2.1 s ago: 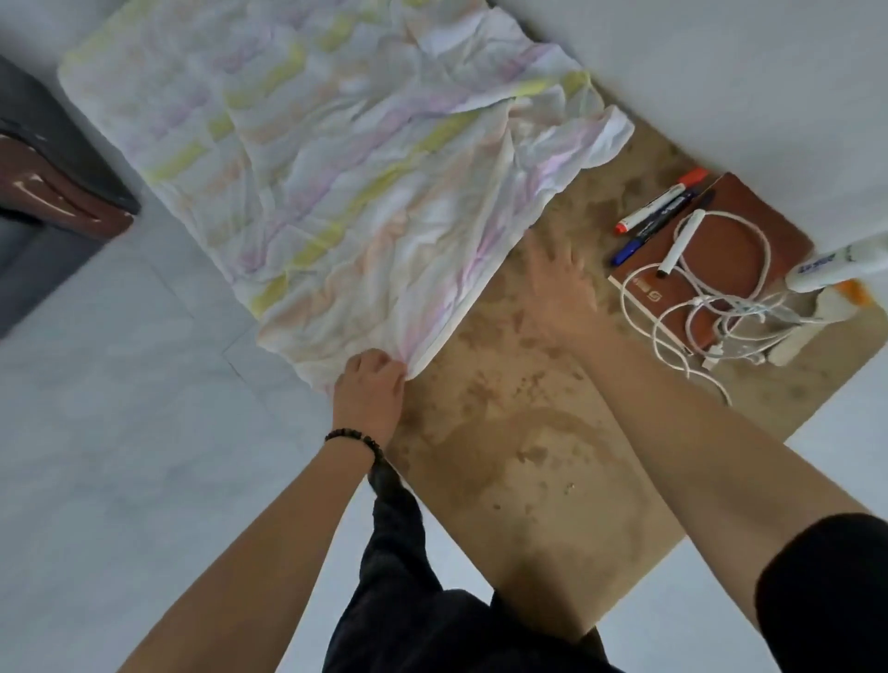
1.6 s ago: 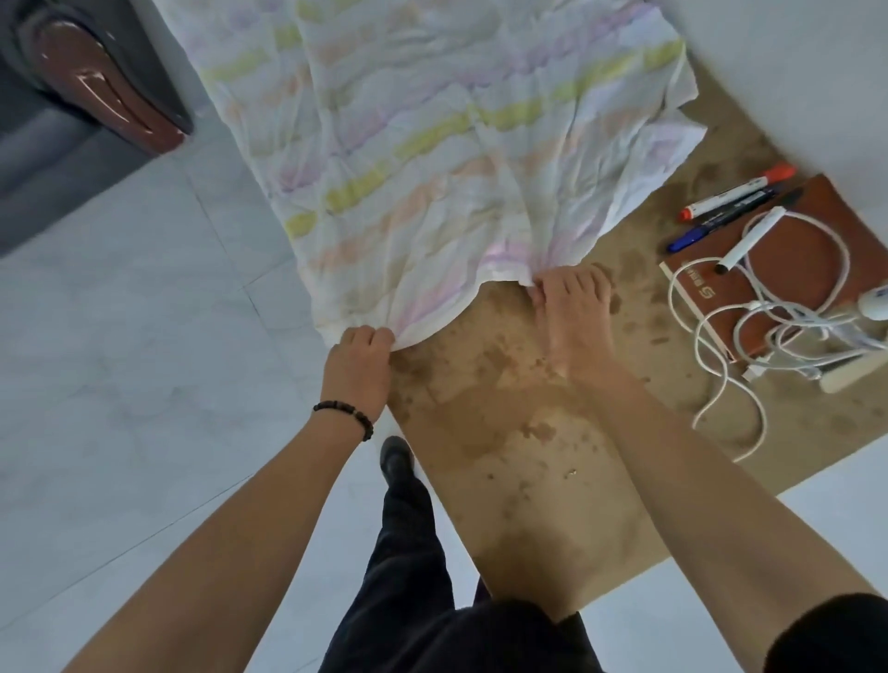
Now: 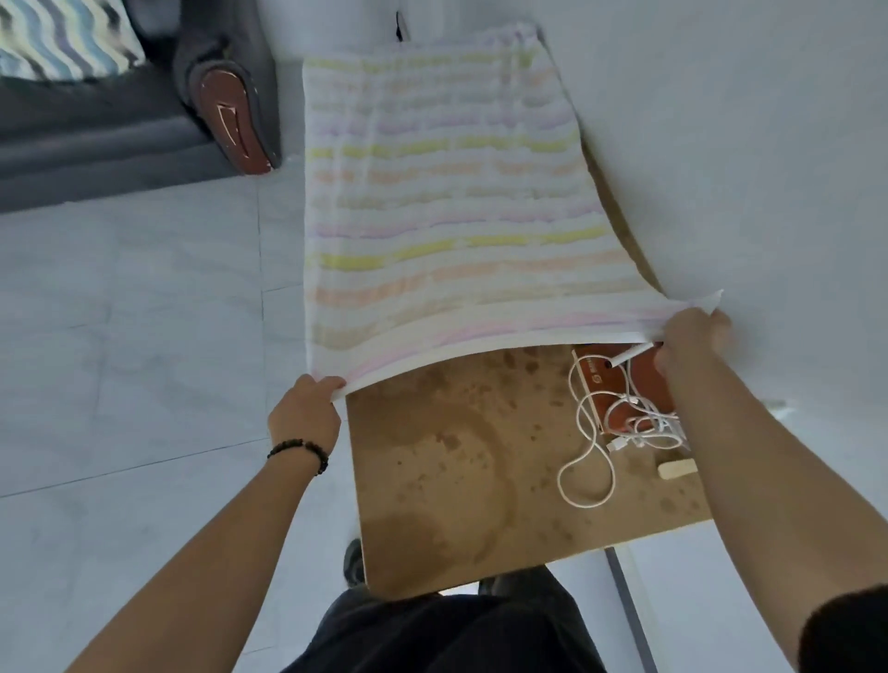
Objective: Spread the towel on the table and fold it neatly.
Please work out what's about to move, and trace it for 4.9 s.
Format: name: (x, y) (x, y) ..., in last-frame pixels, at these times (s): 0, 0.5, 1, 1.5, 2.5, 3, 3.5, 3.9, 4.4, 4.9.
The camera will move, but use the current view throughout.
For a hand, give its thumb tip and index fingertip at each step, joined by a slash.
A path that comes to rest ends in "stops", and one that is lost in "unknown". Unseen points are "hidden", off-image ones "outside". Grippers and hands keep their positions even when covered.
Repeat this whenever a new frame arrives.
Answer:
pastel striped white towel: (458, 215) (491, 231) (482, 238) (474, 252) (486, 249) (483, 247) (487, 239) (480, 240) (481, 237) (485, 227)
left hand: (314, 404)/(339, 379) (377, 459)/(395, 445) (358, 434)/(340, 424) (328, 457)/(323, 464) (454, 451)/(440, 424) (454, 451)/(437, 426) (374, 449)/(345, 476) (362, 446)/(356, 467) (347, 457)/(361, 468) (356, 456)/(357, 452)
right hand: (658, 317)/(669, 317) (711, 326)/(740, 313) (589, 374)/(594, 335) (553, 419)/(542, 413) (670, 386)/(712, 322) (629, 366)/(674, 344) (581, 375)/(614, 385) (585, 373)/(596, 389) (596, 374)/(591, 399) (608, 363)/(605, 359)

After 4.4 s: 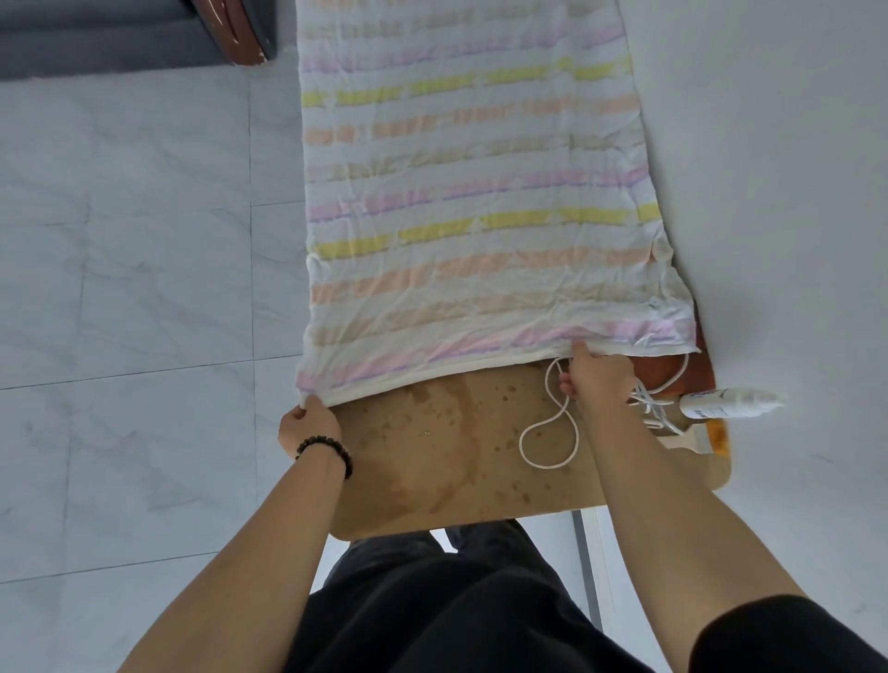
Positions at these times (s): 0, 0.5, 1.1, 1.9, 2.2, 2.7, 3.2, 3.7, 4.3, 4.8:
pastel striped white towel: (475, 173) (480, 162) (456, 132) (361, 63) (408, 38) (416, 8) (422, 12) (436, 10) (456, 30) (460, 30)
left hand: (309, 401)/(324, 413) (317, 402)/(319, 398) (266, 313)/(268, 314) (215, 141)/(204, 143) (261, 78)/(261, 74) (270, 11)/(274, 8) outside/(296, 0) outside outside outside
right hand: (582, 342)/(571, 368) (596, 333)/(593, 328) (639, 253)/(636, 263) (571, 164)/(587, 170) (597, 113)/(634, 117) outside outside/(519, 3) (530, 44)/(547, 47) (623, 127)/(616, 143) (629, 106)/(634, 125)

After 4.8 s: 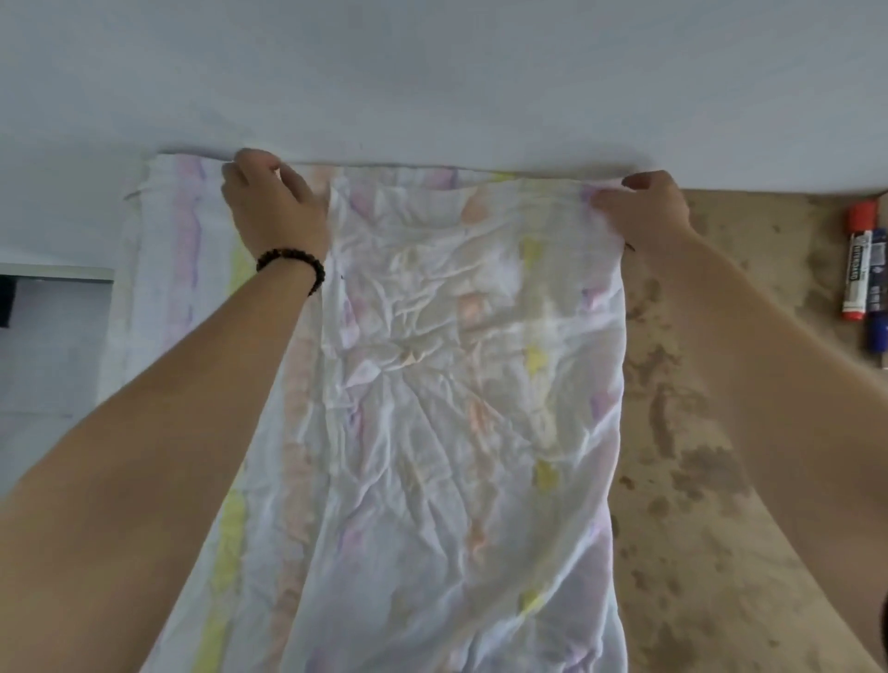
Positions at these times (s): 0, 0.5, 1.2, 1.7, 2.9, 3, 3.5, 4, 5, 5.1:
pastel striped white towel: (382, 416) (385, 401) (345, 486) (349, 480) (344, 487) (346, 486) (344, 478) (343, 475) (339, 480) (340, 483)
left hand: (278, 175)/(271, 172) (387, 220)/(384, 168) (305, 413)/(305, 415) (354, 343)/(369, 327) (325, 362)/(327, 353) (316, 359)/(316, 351) (343, 306)/(358, 308) (337, 301)/(362, 292) (347, 308)/(359, 302) (351, 303)/(358, 303)
right hand: (593, 193)/(611, 191) (576, 241)/(574, 224) (585, 444)/(574, 414) (574, 415)/(572, 398) (621, 411)/(623, 410) (605, 423)/(611, 419) (611, 408)/(600, 411) (603, 418)/(590, 406) (603, 421)/(586, 402) (602, 419)/(583, 403)

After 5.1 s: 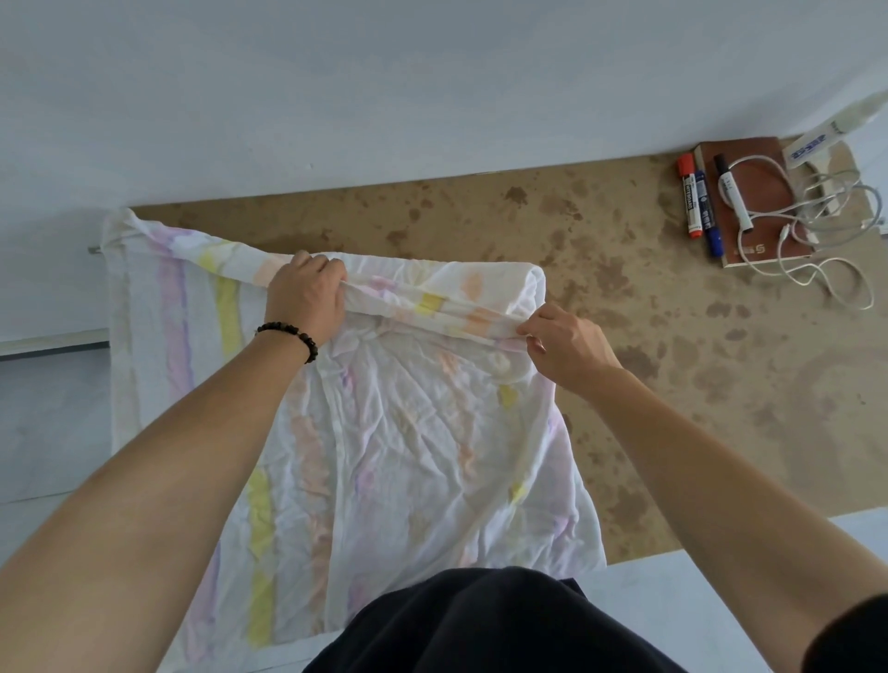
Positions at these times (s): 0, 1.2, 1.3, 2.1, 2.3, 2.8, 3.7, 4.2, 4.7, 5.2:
pastel striped white towel: (347, 430) (350, 428) (348, 428) (348, 424) (354, 391) (355, 364) (353, 387) (354, 376) stops
left hand: (328, 286)/(333, 286) (306, 317)/(305, 320) (304, 338)/(305, 343) (288, 264)/(280, 260) (281, 213)/(278, 203) (298, 188)/(296, 185) (362, 322)/(323, 292) (331, 207)/(317, 216) (324, 241)/(289, 210) (315, 256)/(301, 256)
right hand: (537, 336)/(522, 330) (536, 339)/(522, 338) (526, 349)/(517, 346) (544, 259)/(541, 253) (539, 197)/(542, 198) (530, 174)/(534, 182) (458, 311)/(477, 268) (466, 214)/(469, 192) (457, 226)/(455, 203) (495, 220)/(496, 212)

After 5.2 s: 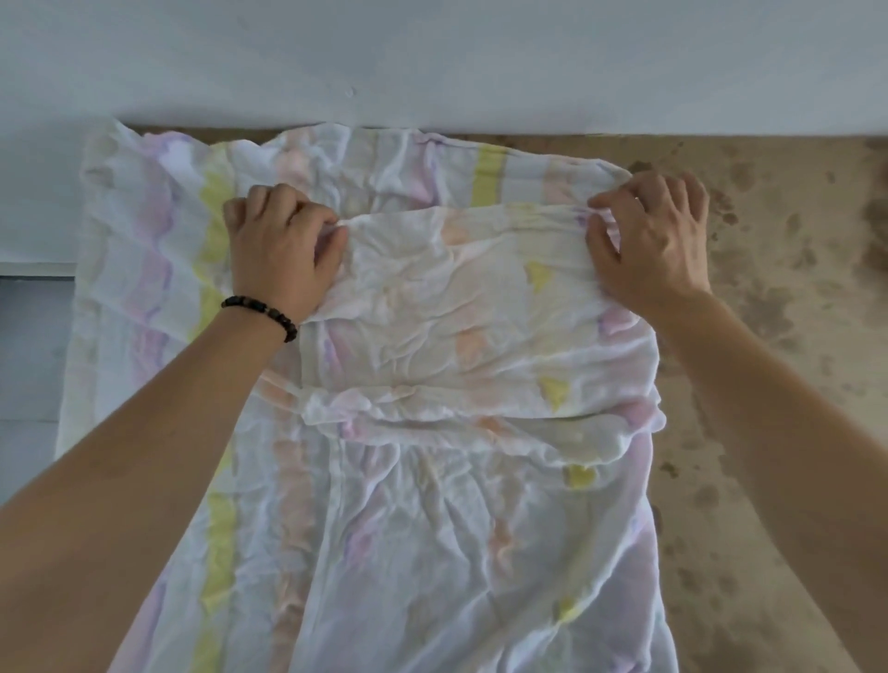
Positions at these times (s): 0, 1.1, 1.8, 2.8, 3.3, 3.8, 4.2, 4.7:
pastel striped white towel: (368, 389) (372, 398) (394, 394) (382, 394) (381, 370) (374, 365) (369, 354) (363, 411)
left hand: (342, 225)/(324, 222) (397, 254)/(369, 196) (315, 522)/(305, 533) (262, 523)/(249, 515) (408, 360)/(384, 280) (407, 360)/(380, 281) (400, 585)/(375, 517) outside
right hand: (607, 209)/(608, 197) (505, 269)/(541, 214) (301, 385)/(321, 369) (305, 382)/(304, 367) (552, 448)/(640, 401) (512, 535)/(597, 482) (517, 658)/(571, 587) outside

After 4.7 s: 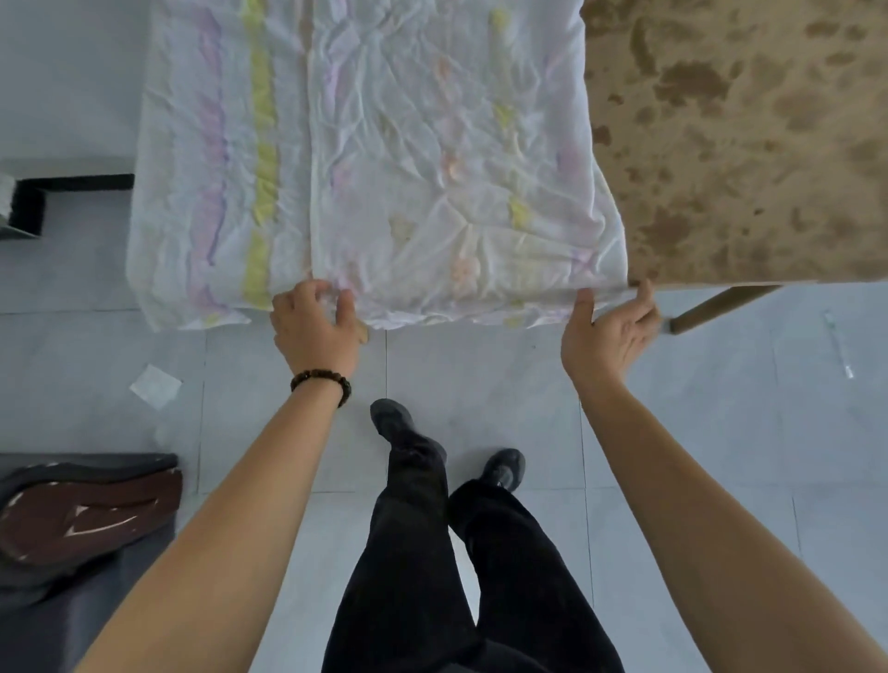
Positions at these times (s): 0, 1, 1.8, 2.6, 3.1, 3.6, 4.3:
pastel striped white towel: (375, 139) (374, 180) (385, 115) (385, 115) (347, 139) (266, 91) (408, 113)
left hand: (345, 288)/(326, 289) (308, 306)/(292, 305) (119, 325)/(123, 319) (175, 186)/(194, 212) (137, 200)/(134, 205) outside (439, 270)/(432, 255)
right hand: (586, 290)/(644, 279) (553, 323)/(555, 341) (416, 246)/(417, 245) (122, 79)/(128, 71) (199, 154)/(214, 167) outside (469, 124)/(451, 104)

